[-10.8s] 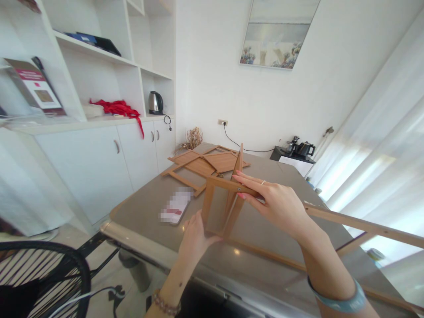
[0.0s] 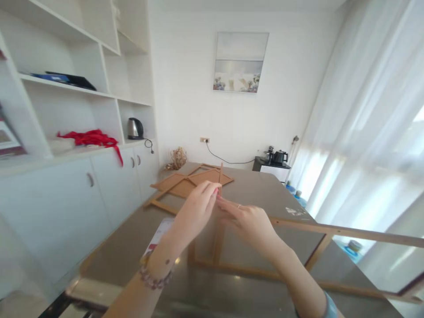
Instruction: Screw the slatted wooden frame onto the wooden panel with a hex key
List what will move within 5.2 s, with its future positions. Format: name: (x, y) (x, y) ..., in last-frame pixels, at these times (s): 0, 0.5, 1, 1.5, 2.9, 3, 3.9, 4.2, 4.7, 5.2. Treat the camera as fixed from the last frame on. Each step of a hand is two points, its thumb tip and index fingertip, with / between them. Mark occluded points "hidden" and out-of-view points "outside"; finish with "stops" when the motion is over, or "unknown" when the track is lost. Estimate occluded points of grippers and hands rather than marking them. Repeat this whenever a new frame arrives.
slatted wooden frame: (278, 222) (276, 219) (271, 216) (271, 217) (281, 222) (282, 223) (264, 222) (263, 220) (264, 219) (263, 215)
wooden panel: (220, 184) (218, 178) (216, 175) (215, 178) (222, 190) (222, 192) (218, 193) (216, 193) (213, 192) (212, 190)
metal hex key: hidden hidden hidden hidden hidden hidden hidden (282, 273) (237, 239) (228, 227)
left hand: (215, 191)/(222, 189) (217, 200)/(222, 176) (215, 200)/(215, 170) (221, 205)/(222, 171) (224, 221)/(230, 202) (226, 223)/(231, 204) (221, 220)/(232, 207) stops
right hand: (224, 218)/(216, 202) (224, 218)/(226, 202) (222, 203)/(219, 197) (223, 200)/(222, 204) (302, 263)/(315, 258) (301, 259)/(305, 260) (330, 286)/(330, 269) (281, 280)/(280, 272) (247, 253)/(236, 228) (237, 233)/(231, 247)

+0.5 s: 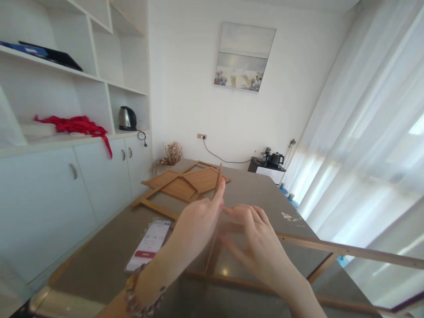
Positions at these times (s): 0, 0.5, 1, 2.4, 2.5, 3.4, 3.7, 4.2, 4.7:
slatted wooden frame: (284, 238) (280, 237) (281, 237) (289, 242) (289, 242) (270, 241) (269, 239) (271, 239) (270, 235)
wooden panel: (218, 184) (217, 181) (216, 184) (222, 199) (222, 200) (218, 203) (216, 202) (212, 201) (211, 198)
metal hex key: hidden hidden hidden hidden hidden hidden (284, 298) (239, 262) (228, 244)
left hand: (215, 209)/(223, 182) (213, 208)/(217, 176) (220, 216)/(224, 177) (223, 236)/(231, 212) (226, 239)/(231, 214) (220, 235)/(233, 219) (221, 235)/(233, 220) (222, 237)/(232, 220) (220, 234)/(230, 218)
right hand: (224, 232)/(226, 214) (223, 216)/(220, 209) (224, 212)/(222, 217) (302, 280)/(313, 271) (300, 274)/(302, 272) (331, 307)/(329, 286) (283, 306)/(282, 296) (250, 278)/(241, 251) (239, 253)/(232, 272)

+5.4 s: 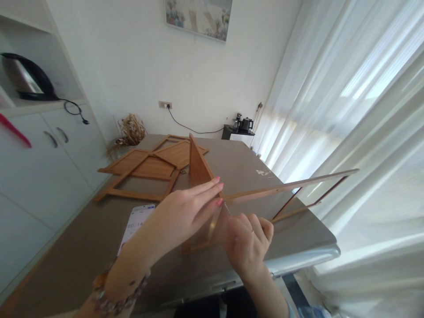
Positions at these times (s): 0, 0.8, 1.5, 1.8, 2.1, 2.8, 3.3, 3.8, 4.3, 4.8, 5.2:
metal hex key: (228, 210) (228, 209) (225, 202) (228, 209) (231, 219) (246, 220) (255, 228) (259, 234) (264, 242) (265, 230) (227, 208)
right hand: (233, 219)/(226, 223) (226, 232)/(227, 223) (227, 227)/(231, 205) (234, 215)/(243, 227) (230, 204)/(232, 235) (247, 229)/(237, 216) (264, 240)/(258, 244) (257, 245)/(248, 234) (260, 252)/(252, 226) (263, 236)/(252, 238) (230, 215)/(230, 221)

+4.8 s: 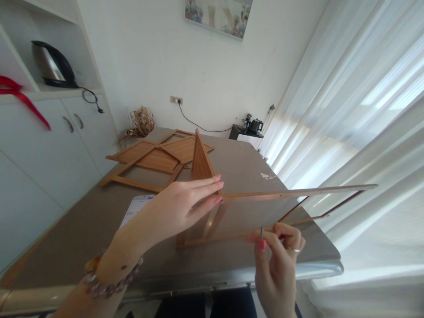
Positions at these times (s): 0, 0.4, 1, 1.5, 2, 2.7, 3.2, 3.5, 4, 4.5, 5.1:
metal hex key: (262, 234) (225, 207) stops
left hand: (218, 202)/(225, 183) (218, 201)/(226, 182) (211, 208)/(228, 192) (211, 201)/(231, 195) stops
right hand: (259, 240)/(248, 240) (227, 214)/(226, 221) (225, 211)/(225, 217) (224, 208)/(207, 217) (224, 210)/(231, 209) (230, 221)/(219, 204) (233, 217)/(218, 207) (234, 219)/(218, 212) (233, 221)/(220, 215) (235, 221)/(224, 217) (232, 222)/(224, 217)

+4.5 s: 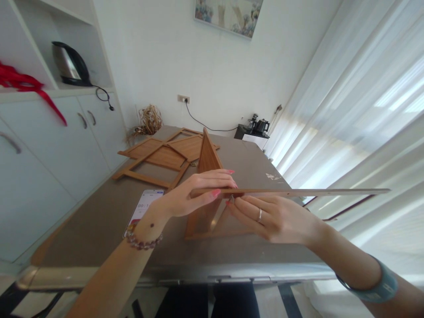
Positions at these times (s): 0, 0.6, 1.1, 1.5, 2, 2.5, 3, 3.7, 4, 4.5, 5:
metal hex key: (233, 199) (233, 199) (216, 200) (224, 200) (234, 200) (226, 201) (234, 200) (234, 197) (234, 198) (235, 199) (236, 201)
right hand: (244, 215)/(233, 211) (241, 216)/(233, 212) (231, 205)/(217, 199) (234, 203)/(219, 190) (237, 200)/(243, 199) (229, 197)/(211, 216) (230, 202)/(238, 216) (236, 215)/(224, 200) (241, 213)/(228, 200) (232, 199)/(227, 182) (239, 199)/(245, 176)

